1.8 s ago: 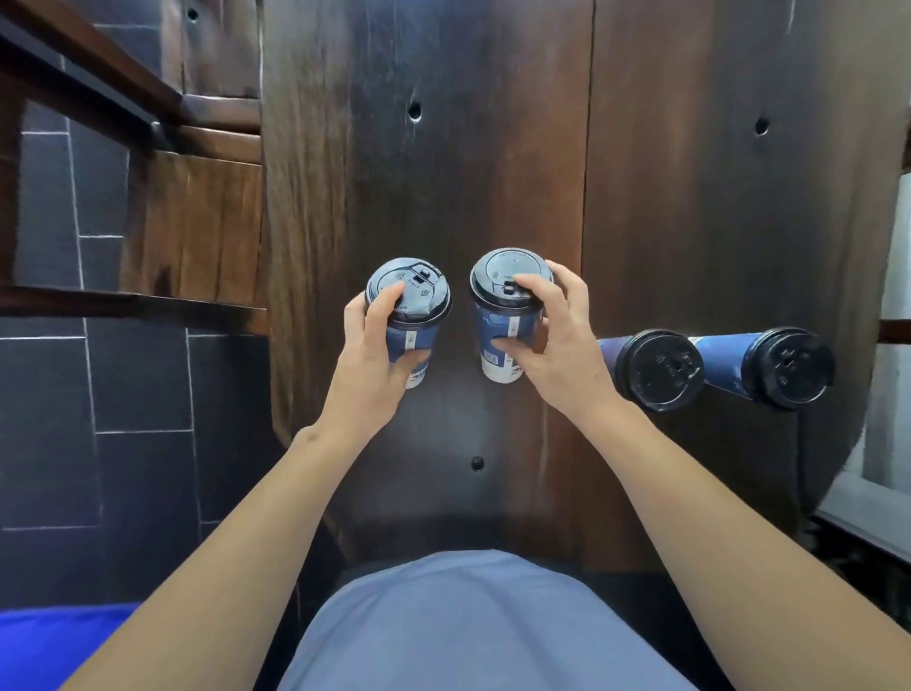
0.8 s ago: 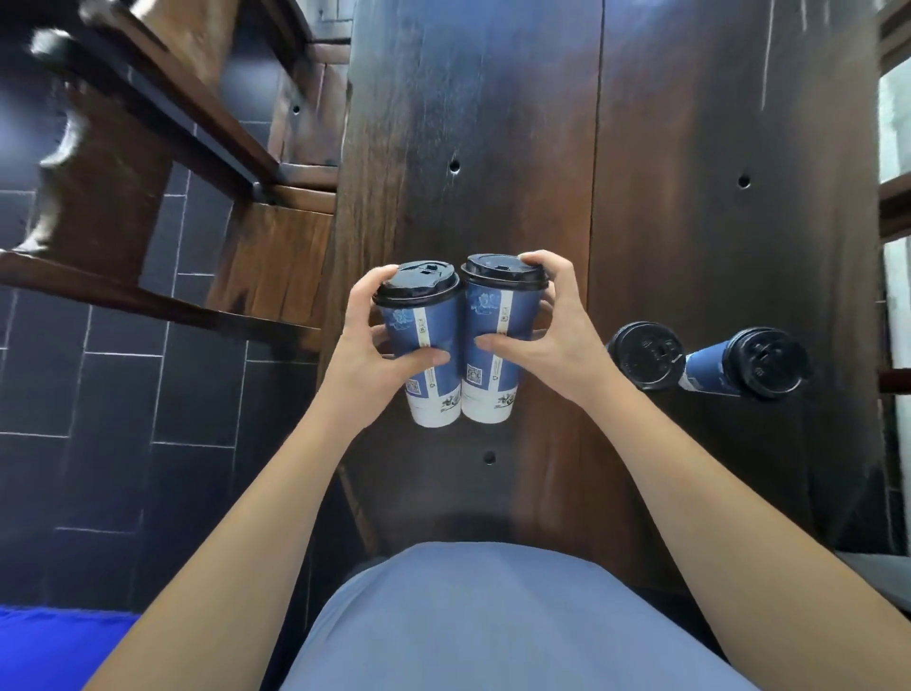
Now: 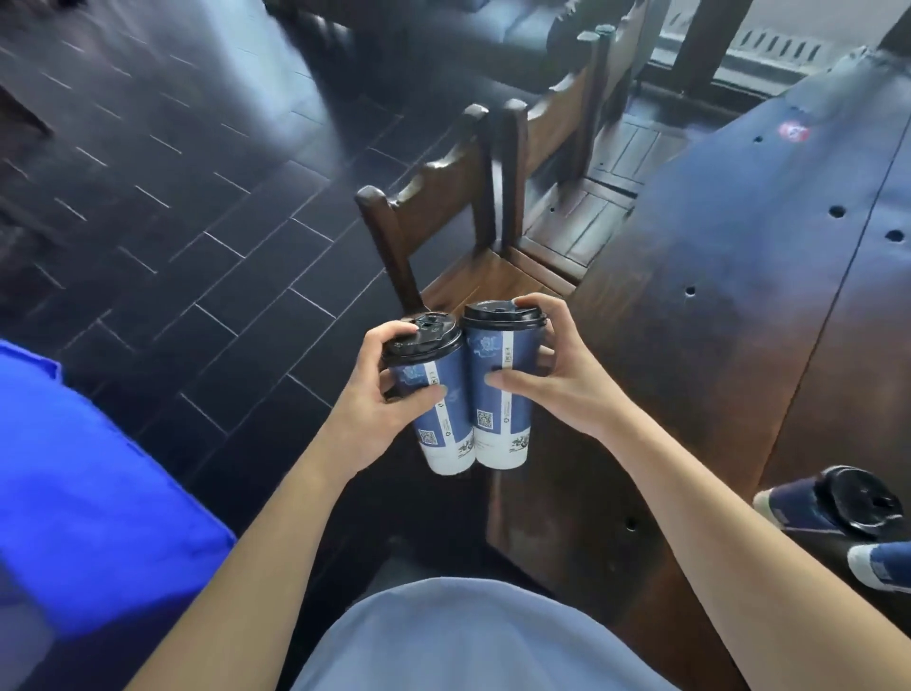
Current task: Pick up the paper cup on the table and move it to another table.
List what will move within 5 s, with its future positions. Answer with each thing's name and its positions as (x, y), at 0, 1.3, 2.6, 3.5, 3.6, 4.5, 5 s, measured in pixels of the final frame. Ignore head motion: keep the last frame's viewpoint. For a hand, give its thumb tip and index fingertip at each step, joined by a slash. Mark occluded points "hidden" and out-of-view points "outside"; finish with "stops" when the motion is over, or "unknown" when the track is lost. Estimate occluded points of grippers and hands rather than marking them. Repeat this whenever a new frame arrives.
blue paper cup with black lid: (434, 392) outside outside outside outside outside outside
blue paper cup with black lid: (503, 382) outside outside outside outside outside outside
left hand: (439, 389)/(418, 331) outside outside outside outside outside outside
right hand: (490, 376)/(515, 306) outside outside outside outside outside outside

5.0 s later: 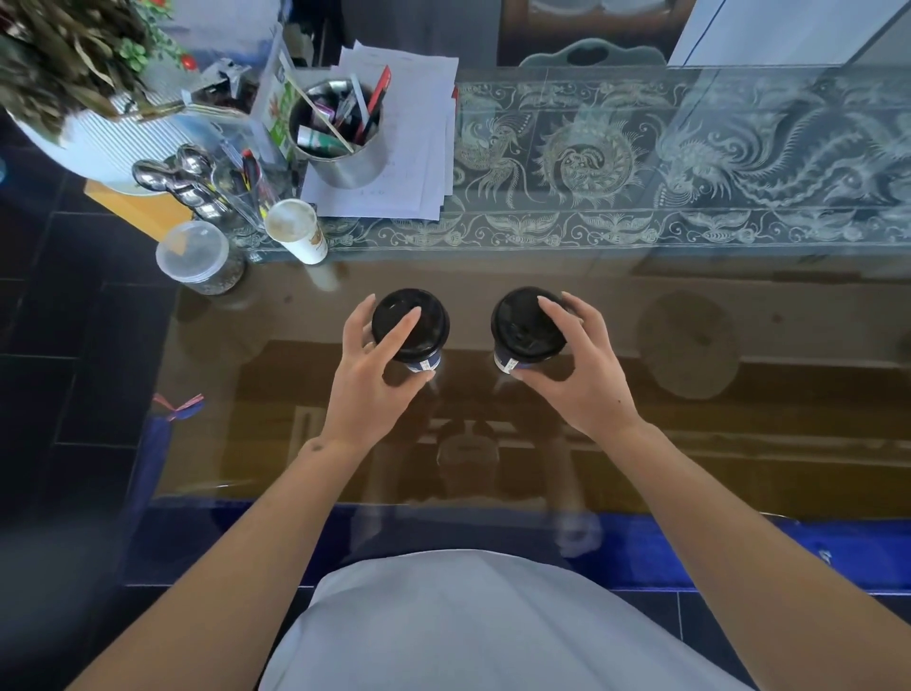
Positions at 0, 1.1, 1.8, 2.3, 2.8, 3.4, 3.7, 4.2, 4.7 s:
left hand: (427, 375)/(414, 315) outside outside outside outside outside outside outside outside
right hand: (518, 369)/(543, 302) outside outside outside outside outside outside outside outside

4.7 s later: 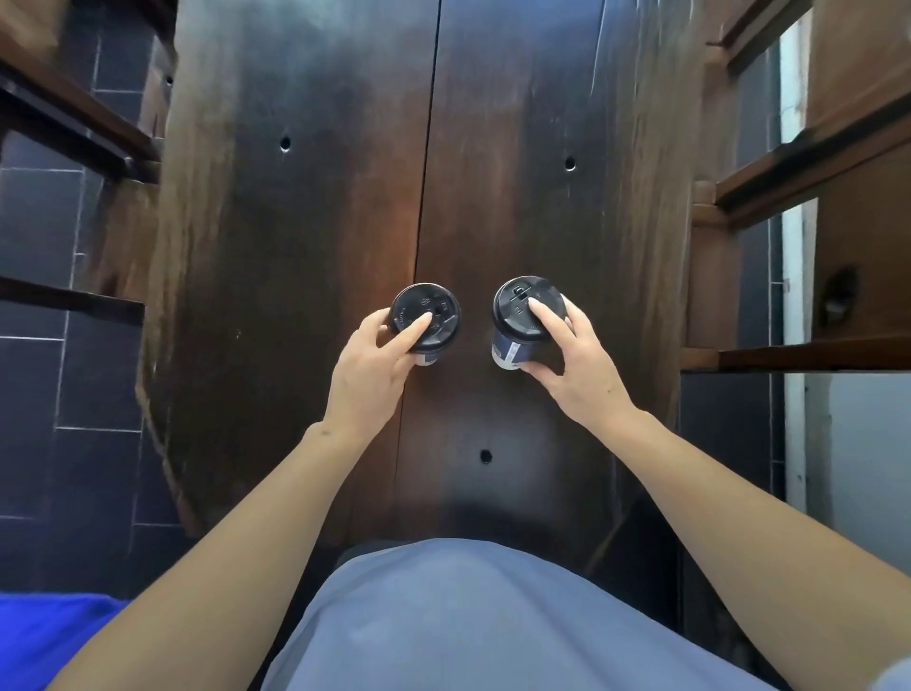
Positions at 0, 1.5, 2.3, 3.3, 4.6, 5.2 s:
blue paper cup with black lid: (426, 323) (427, 311) (86, 589) outside outside outside
blue paper cup with black lid: (524, 321) (526, 309) (234, 488) outside outside outside
left hand: (407, 359)/(416, 319) (433, 333)/(431, 278) (117, 604)/outside outside outside outside
right hand: (524, 365)/(534, 304) (510, 343)/(541, 273) (242, 537)/(192, 476) outside outside outside

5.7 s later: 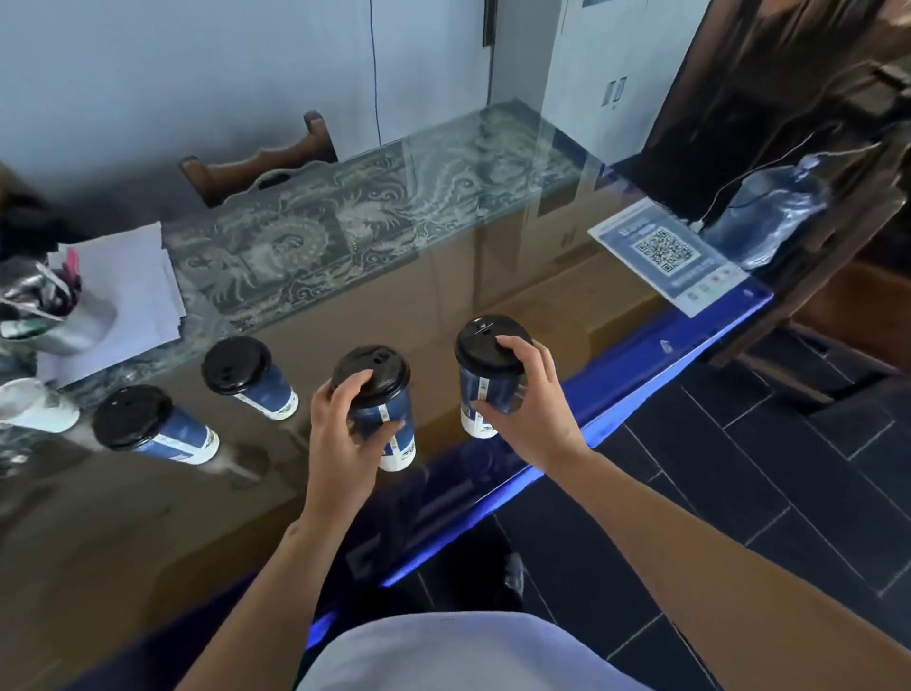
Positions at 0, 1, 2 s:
blue paper cup with black lid: (379, 406) (332, 361) (342, 320)
blue paper cup with black lid: (490, 375) (403, 323) (402, 293)
left hand: (396, 423)/(368, 372) (356, 376)/(313, 337) (366, 342)/(334, 314)
right hand: (473, 406)/(495, 341) (408, 355)/(397, 293) (411, 322)/(400, 282)

